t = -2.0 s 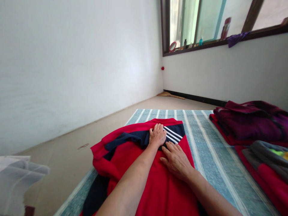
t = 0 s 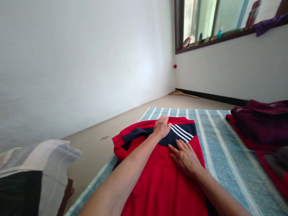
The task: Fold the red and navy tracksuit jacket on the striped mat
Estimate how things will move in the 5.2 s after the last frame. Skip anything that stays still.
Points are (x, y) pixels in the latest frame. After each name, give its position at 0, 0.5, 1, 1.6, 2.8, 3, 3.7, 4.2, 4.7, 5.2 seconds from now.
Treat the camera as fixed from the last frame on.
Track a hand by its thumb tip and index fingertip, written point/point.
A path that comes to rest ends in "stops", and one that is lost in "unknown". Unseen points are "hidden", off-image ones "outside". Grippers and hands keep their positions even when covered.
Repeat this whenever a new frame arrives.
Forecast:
red and navy tracksuit jacket: (158, 167) (155, 169) (156, 168) (162, 170) (159, 169) (158, 168) (155, 162) stops
left hand: (170, 124)/(169, 119) (129, 131)/(126, 134) (129, 124)/(126, 124) (164, 162)/(154, 167) outside (180, 167)/(177, 163) (174, 155)/(168, 142) (170, 150)/(168, 142) (156, 145)/(158, 144) (162, 142)/(161, 140)
right hand: (171, 154)/(169, 145) (171, 154)/(168, 146) (171, 153)/(168, 145) (172, 152)/(169, 145) (187, 139)/(191, 128) (188, 140)/(190, 128) (185, 126)/(185, 123) (186, 121)/(186, 122) (180, 126)/(180, 124) (176, 133)/(179, 128)

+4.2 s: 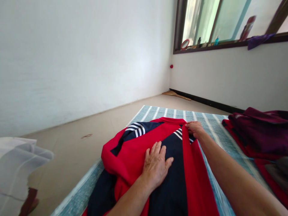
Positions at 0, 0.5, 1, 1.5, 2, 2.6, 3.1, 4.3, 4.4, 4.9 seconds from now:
red and navy tracksuit jacket: (151, 171) (154, 173) (154, 171) (155, 173) (155, 175) (156, 175) (155, 178) (163, 181) stops
left hand: (169, 157)/(166, 147) (152, 149)/(155, 149) (160, 147)/(158, 143) (159, 149)/(158, 142) (183, 168)/(179, 152) (187, 173)/(179, 152) (187, 173)/(180, 151) (176, 208)/(185, 204) (177, 207)/(183, 205) (180, 200)/(180, 210)
right hand: (184, 123)/(184, 125) (180, 129)/(179, 126) (174, 137)/(177, 131) (175, 137)/(178, 132) (176, 136)/(179, 132) (175, 135)/(177, 129) (170, 141)/(171, 136) (171, 161)/(172, 148) stops

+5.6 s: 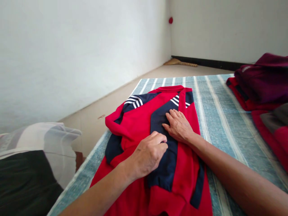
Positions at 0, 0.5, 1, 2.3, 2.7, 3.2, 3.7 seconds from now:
left hand: (165, 148)/(165, 153) (170, 151)/(167, 157) (162, 146)/(161, 153) (155, 140)/(156, 144) (106, 122)/(105, 127) (145, 120)/(146, 122) (152, 121)/(150, 126)

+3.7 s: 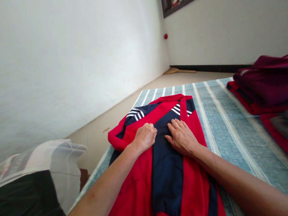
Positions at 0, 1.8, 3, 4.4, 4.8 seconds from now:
right hand: (166, 135)/(168, 126) (165, 135)/(167, 126) (165, 135)/(166, 122) (167, 136)/(168, 126) (163, 148)/(165, 137)

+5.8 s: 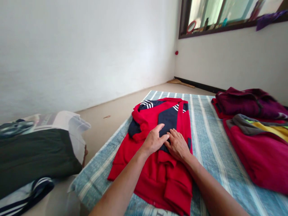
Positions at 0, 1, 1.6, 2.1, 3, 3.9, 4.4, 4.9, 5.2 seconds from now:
left hand: (166, 136)/(165, 126) (179, 146)/(172, 132) (166, 133)/(165, 130) (159, 131)/(159, 129) (165, 120)/(165, 123) (158, 112)/(158, 115) (121, 118)/(122, 119) (114, 123)/(115, 125) (135, 119)/(136, 119)
right hand: (165, 141)/(167, 133) (167, 140)/(165, 133) (166, 138)/(164, 133) (156, 147)/(155, 136) (154, 145)/(156, 138) (154, 145)/(155, 139) (154, 145)/(155, 139) stops

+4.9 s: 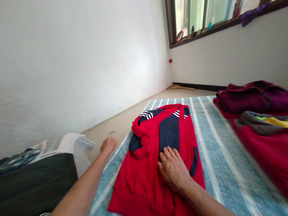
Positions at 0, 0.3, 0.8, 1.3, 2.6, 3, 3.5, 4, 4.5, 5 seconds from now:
left hand: (116, 140)/(118, 141) (135, 133)/(137, 133) (168, 139)/(171, 140) stops

